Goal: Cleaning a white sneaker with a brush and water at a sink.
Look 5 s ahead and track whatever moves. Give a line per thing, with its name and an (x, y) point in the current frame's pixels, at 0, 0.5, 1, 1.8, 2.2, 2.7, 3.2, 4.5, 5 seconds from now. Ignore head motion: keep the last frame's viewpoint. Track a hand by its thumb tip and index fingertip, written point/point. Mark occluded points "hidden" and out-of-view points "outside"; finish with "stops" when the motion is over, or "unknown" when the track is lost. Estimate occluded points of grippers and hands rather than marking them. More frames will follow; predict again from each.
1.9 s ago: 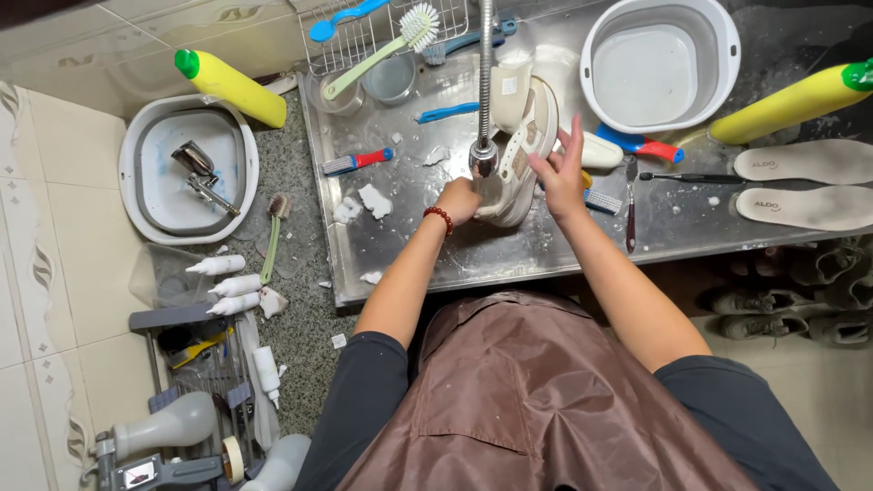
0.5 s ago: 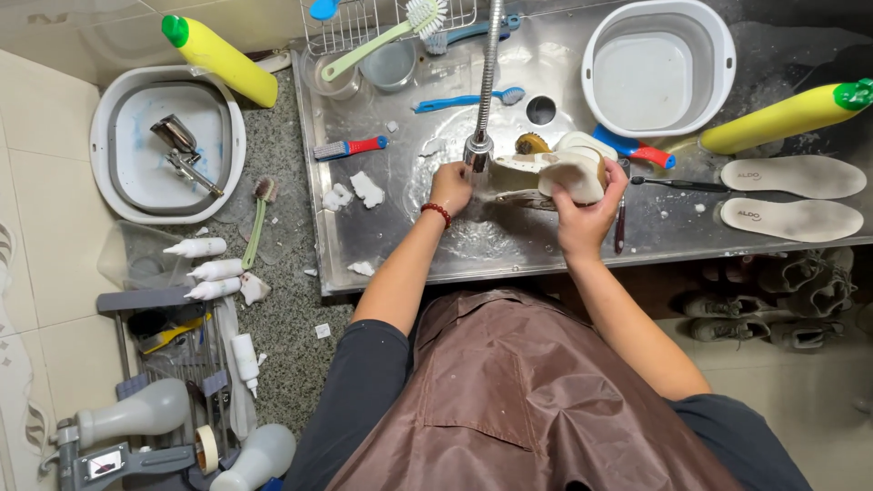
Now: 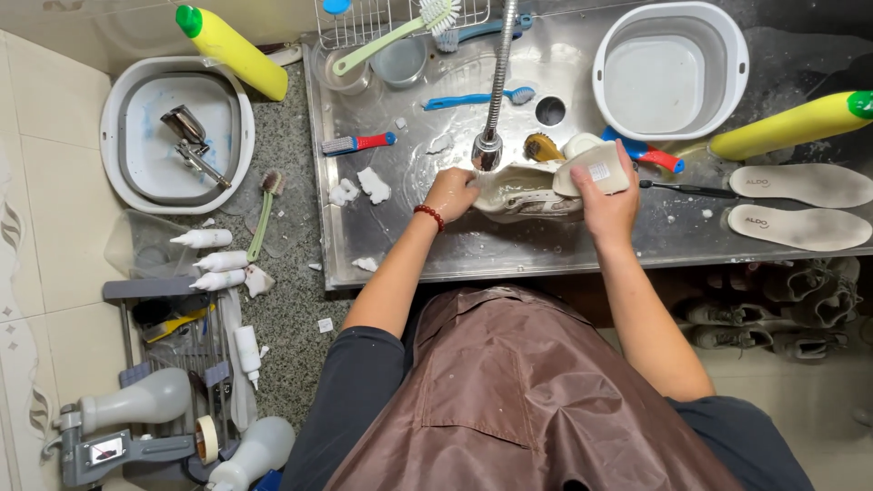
white sneaker with brown sole: (539, 191) (539, 188) (547, 184) (535, 191) (514, 187) (491, 180) (494, 210) (456, 198) (456, 193)
left hand: (474, 188)/(474, 183) (488, 165)/(484, 167) (496, 160)/(510, 157) (454, 163)/(472, 152) (446, 150)/(447, 136) (458, 158)/(437, 139) (448, 200)/(454, 207) (427, 211)/(464, 205) (439, 214)/(433, 193)
right hand: (575, 170)/(617, 142) (542, 209)/(577, 185) (549, 226)/(568, 193) (607, 181)/(601, 166) (593, 169)/(569, 155) (560, 157)/(535, 157) (560, 142)/(538, 144) unknown

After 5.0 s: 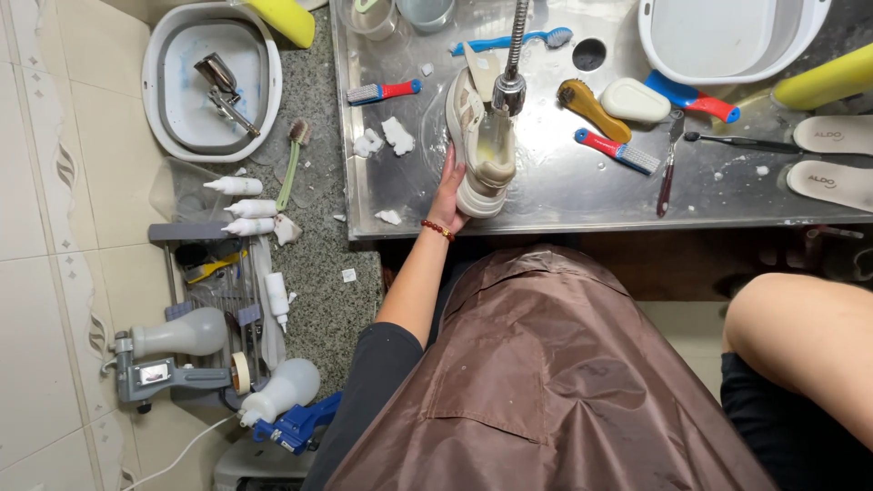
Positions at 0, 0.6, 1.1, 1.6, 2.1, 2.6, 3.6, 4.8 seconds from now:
white sneaker with brown sole: (480, 140) (476, 142) (444, 147) (448, 150) (472, 141) (480, 134) (479, 143) (462, 136)
left hand: (460, 162)/(456, 140) (463, 165)/(450, 141) (437, 174)/(425, 152) (448, 180)/(419, 152) (468, 170)/(461, 146) (480, 157)/(476, 138) (474, 157)/(473, 142) (449, 153)/(454, 134)

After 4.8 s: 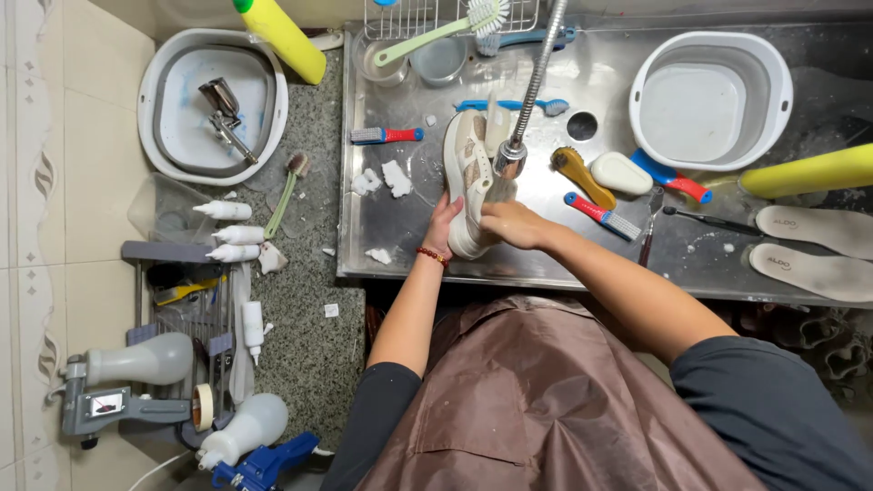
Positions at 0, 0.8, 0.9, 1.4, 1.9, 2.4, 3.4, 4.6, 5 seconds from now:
white sneaker with brown sole: (472, 180) (467, 149) (466, 142) (415, 172) (453, 179) (470, 187) (487, 189) (471, 184) (470, 197)
left hand: (460, 194)/(464, 177) (478, 192)/(435, 145) (476, 190)/(436, 140) (399, 196)/(413, 182) (431, 192)/(471, 179) (444, 207)/(466, 199) (464, 183)/(510, 187) (475, 199)/(471, 183) (478, 220)/(480, 205)
right hand: (484, 218)/(491, 221) (519, 214)/(513, 205) (511, 217)/(505, 207) (536, 219)/(525, 219) (557, 222)/(548, 213) (522, 173)/(529, 126) (498, 167)/(509, 130) (492, 213)/(509, 212) (502, 162)/(526, 122)

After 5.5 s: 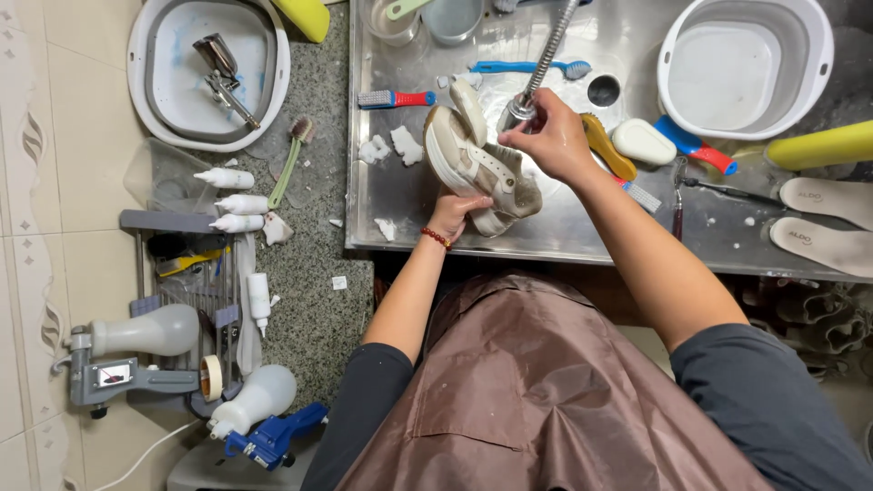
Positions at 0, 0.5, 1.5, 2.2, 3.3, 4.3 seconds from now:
white sneaker with brown sole: (477, 164) (486, 173) (495, 161) (489, 162) (483, 174) (493, 166)
flexible chrome faucet sprayer: (524, 100) (515, 65) (555, 105) (566, 109) stops
left hand: (488, 199)/(489, 181) (494, 205)/(484, 179) (503, 190)/(498, 168) (495, 195)/(492, 173) (468, 177)/(485, 170) (480, 173)/(497, 162)
right hand: (498, 131)/(518, 102) (492, 97)/(509, 55) (559, 133)/(558, 96) (547, 128)/(534, 126) (541, 153)/(532, 148) (614, 42)/outside

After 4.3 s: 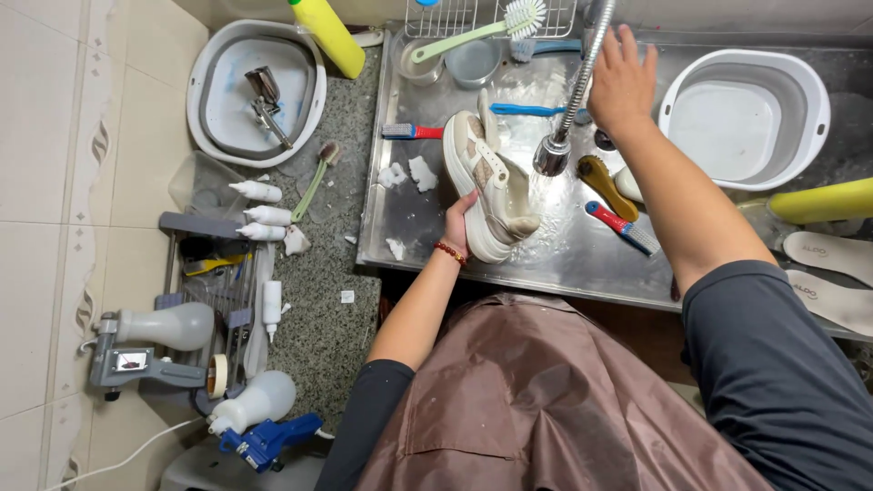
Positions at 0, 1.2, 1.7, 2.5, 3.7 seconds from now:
white sneaker with brown sole: (486, 184) (465, 179) (459, 162) (451, 142) (499, 172)
left hand: (472, 190)/(490, 182) (434, 181)/(461, 172) (429, 150)/(453, 147) (410, 133)/(438, 117) (455, 132)/(481, 134)
right hand: (599, 78)/(596, 31) (509, 171)/(486, 175) (509, 129)/(471, 146) (512, 117)/(485, 110) (520, 138)/(493, 138)

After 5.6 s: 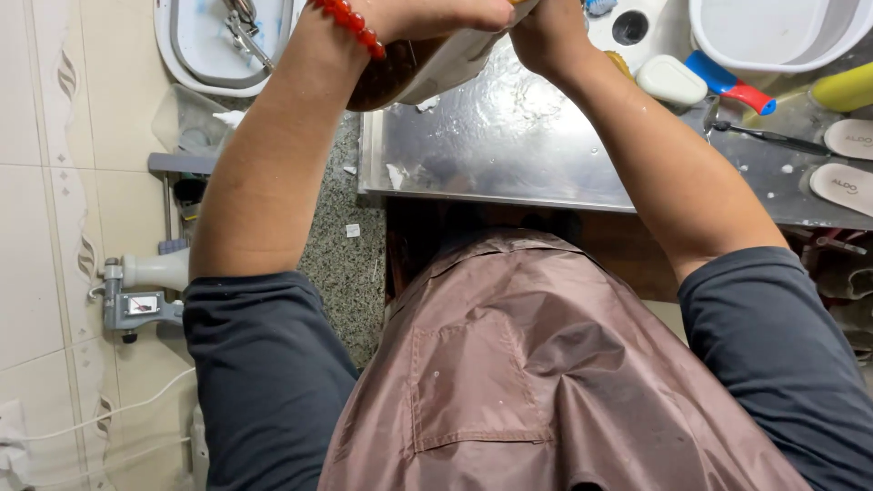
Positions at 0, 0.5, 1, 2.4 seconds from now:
white sneaker with brown sole: (436, 61) (419, 40) (463, 98) (518, 140)
left hand: (496, 17)/outside (436, 20)/outside (426, 85)/(477, 65) (300, 335)/(276, 352)

